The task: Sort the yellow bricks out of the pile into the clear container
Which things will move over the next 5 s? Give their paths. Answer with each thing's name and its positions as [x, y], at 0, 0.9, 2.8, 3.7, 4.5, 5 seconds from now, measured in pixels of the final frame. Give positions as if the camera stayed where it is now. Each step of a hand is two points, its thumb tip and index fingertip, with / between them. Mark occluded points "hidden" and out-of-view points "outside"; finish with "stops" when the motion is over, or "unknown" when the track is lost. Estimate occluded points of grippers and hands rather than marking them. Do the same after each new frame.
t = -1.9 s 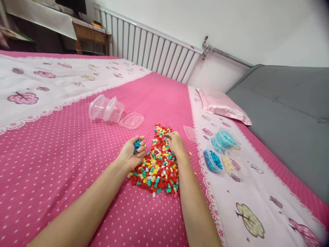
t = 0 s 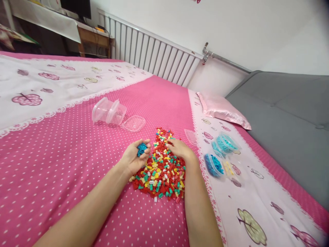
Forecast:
handful of blue bricks: [141, 149] [140, 149] [173, 205] [240, 188] hidden hidden
left hand: [145, 142]/[147, 141] [143, 142]/[146, 141] [177, 183]/[181, 168] [107, 168]/[104, 151] stops
right hand: [166, 144]/[165, 141] [172, 132]/[170, 133] unknown

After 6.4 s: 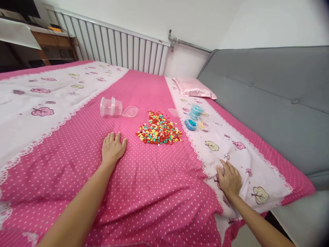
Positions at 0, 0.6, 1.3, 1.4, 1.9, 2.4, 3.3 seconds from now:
right hand: [218, 167]/[221, 160] [219, 167]/[221, 161] [219, 167]/[221, 161] [219, 167]/[221, 161] [219, 167]/[221, 161] [219, 157]/[221, 152] [176, 118]/[178, 115]

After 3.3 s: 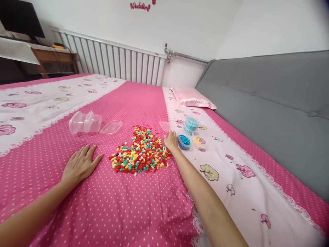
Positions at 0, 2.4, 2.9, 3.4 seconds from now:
clear tub of dark blue bricks: [184, 141] [184, 141] [182, 139] [175, 146]
clear plastic lid: [165, 126] [185, 136] [183, 135] [175, 142]
right hand: [166, 136]/[170, 131] [180, 141]/[193, 136] [179, 141]/[189, 133] [177, 152]/[175, 139]

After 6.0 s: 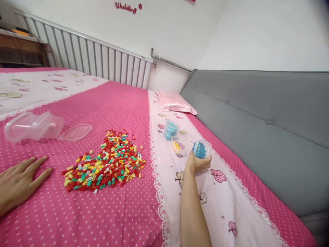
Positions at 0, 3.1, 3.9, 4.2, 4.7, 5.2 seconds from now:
clear tub of dark blue bricks: [201, 150] [177, 151] stops
clear plastic lid: [202, 147] [177, 147] stops
clear tub of yellow bricks: [178, 148] [155, 145] [2, 229] [3, 204] [22, 200] [35, 196]
right hand: [192, 151]/[211, 155] [155, 152]/[153, 152] outside outside [60, 180]/[66, 170] [81, 170]/[84, 168]

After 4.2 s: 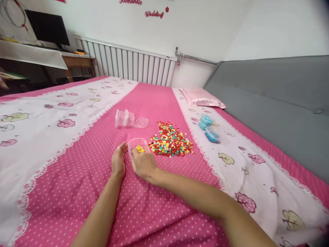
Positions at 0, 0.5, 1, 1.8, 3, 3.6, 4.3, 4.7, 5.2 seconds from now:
clear tub of yellow bricks: [139, 149] [139, 150] [144, 149] [150, 150] stops
left hand: [120, 146]/[127, 141] [133, 146]/[129, 140] [140, 146]/[132, 140] [154, 164]/[145, 142] [152, 160]/[145, 143] stops
right hand: [132, 161]/[133, 156] [153, 143]/[152, 138] [157, 141]/[155, 140] [182, 140]/[183, 138] [200, 142]/[196, 137] [200, 144]/[197, 141] [194, 145]/[191, 143] [196, 140]/[197, 139] [195, 147]/[194, 145]

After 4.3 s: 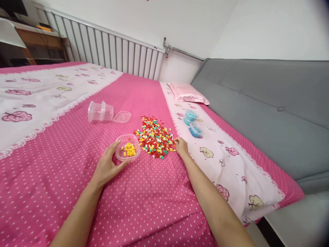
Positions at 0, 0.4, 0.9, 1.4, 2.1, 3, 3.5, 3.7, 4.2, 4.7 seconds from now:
right hand: [176, 142]/[174, 141] [178, 137]/[179, 136] [178, 144]/[177, 142] [174, 146]/[173, 145] [174, 139]/[173, 139] [170, 142]/[170, 144] [179, 135]/[182, 137] [182, 138]/[184, 138] [171, 142]/[170, 141] [172, 138]/[172, 140]

